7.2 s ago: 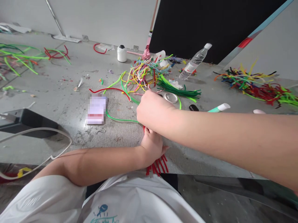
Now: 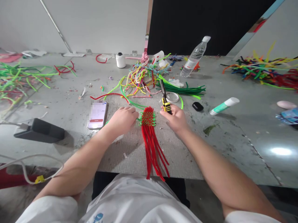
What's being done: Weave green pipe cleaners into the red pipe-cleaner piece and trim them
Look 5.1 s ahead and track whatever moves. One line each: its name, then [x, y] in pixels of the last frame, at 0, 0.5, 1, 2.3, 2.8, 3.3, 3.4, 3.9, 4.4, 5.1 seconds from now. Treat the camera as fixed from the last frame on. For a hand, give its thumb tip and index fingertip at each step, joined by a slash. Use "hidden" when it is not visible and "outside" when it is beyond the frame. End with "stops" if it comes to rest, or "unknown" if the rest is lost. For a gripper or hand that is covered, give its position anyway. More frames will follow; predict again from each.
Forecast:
yellow and black snips: [165, 101] [165, 104] [174, 104] [179, 106] [179, 106] [178, 106] [177, 106] [167, 117] [164, 117] [166, 115]
green pipe cleaner: [138, 120] [150, 109] [151, 109] [150, 117] [149, 117] [149, 117] [149, 117] [148, 107] [148, 106] [142, 109]
left hand: [133, 119]/[134, 120] [148, 127]/[153, 129] [148, 123]/[152, 125] [150, 129]/[143, 130] [148, 126]/[143, 129] [145, 126]/[143, 129] [146, 124]/[144, 128] [153, 118]/[146, 119] [155, 119]/[149, 121] [156, 125]/[156, 120]
right hand: [158, 110]/[161, 108] [158, 120]/[154, 122] [160, 114]/[162, 111] [168, 106]/[164, 106] [164, 111]/[163, 101] [164, 111]/[161, 102] [164, 111]/[160, 103] [150, 124]/[154, 120] [149, 125]/[151, 121] [152, 120]/[156, 118]

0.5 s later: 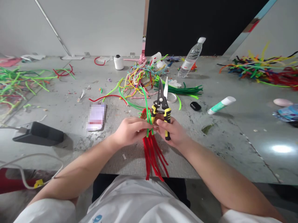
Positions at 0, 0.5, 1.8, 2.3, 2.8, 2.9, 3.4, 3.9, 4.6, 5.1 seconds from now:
yellow and black snips: [162, 105] [172, 105] [176, 107] [176, 107] [175, 107] [174, 107] [164, 117] [162, 118] [164, 115] [164, 115]
green pipe cleaner: [147, 110] [149, 110] [148, 118] [147, 118] [147, 118] [147, 118] [145, 108] [145, 107] [140, 110] [142, 110]
left hand: [146, 127]/[151, 129] [146, 124]/[150, 126] [149, 129]/[142, 131] [147, 127]/[142, 130] [144, 127]/[142, 130] [144, 125]/[143, 129] [151, 119]/[144, 120] [153, 120]/[147, 122] [154, 126]/[154, 120] [157, 126]/[153, 121]
right hand: [155, 120]/[152, 123] [157, 115]/[159, 112] [165, 107]/[161, 107] [161, 112]/[160, 102] [161, 112]/[158, 103] [161, 112]/[158, 104] [148, 125]/[152, 120] [147, 126]/[150, 121] [151, 121]/[154, 118] [153, 119]/[157, 120]

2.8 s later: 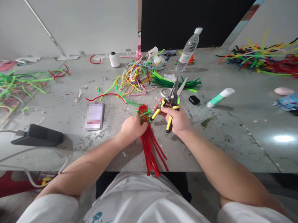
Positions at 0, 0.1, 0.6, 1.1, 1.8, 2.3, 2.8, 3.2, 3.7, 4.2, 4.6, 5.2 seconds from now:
yellow and black snips: [172, 102] [172, 102] [162, 113] [159, 114] [162, 111] [162, 111] [162, 110] [158, 115] [161, 114] [161, 114] [160, 116] [162, 114]
green pipe cleaner: [145, 115] [144, 114] [140, 104] [140, 104] [135, 107] [137, 106] [142, 106] [144, 105] [145, 103] [145, 102] [149, 104] [150, 107]
left hand: [143, 123]/[141, 127] [143, 122]/[141, 126] [148, 115]/[141, 117] [150, 116]/[145, 118] [151, 122]/[152, 116] [154, 122]/[151, 117] [156, 125]/[155, 115] [156, 124]/[153, 119] [152, 118]/[149, 117] [142, 106]/[148, 117] [145, 111]/[151, 122] [152, 121]/[155, 130]
right hand: [159, 108]/[156, 98] [158, 108]/[155, 100] [145, 121]/[149, 117] [145, 122]/[147, 118] [148, 117]/[152, 115] [151, 115]/[154, 117] [151, 115]/[154, 114] [151, 120]/[149, 115] [147, 121]/[146, 112] [146, 120]/[146, 112] [146, 122]/[144, 117] [149, 128]/[145, 115]

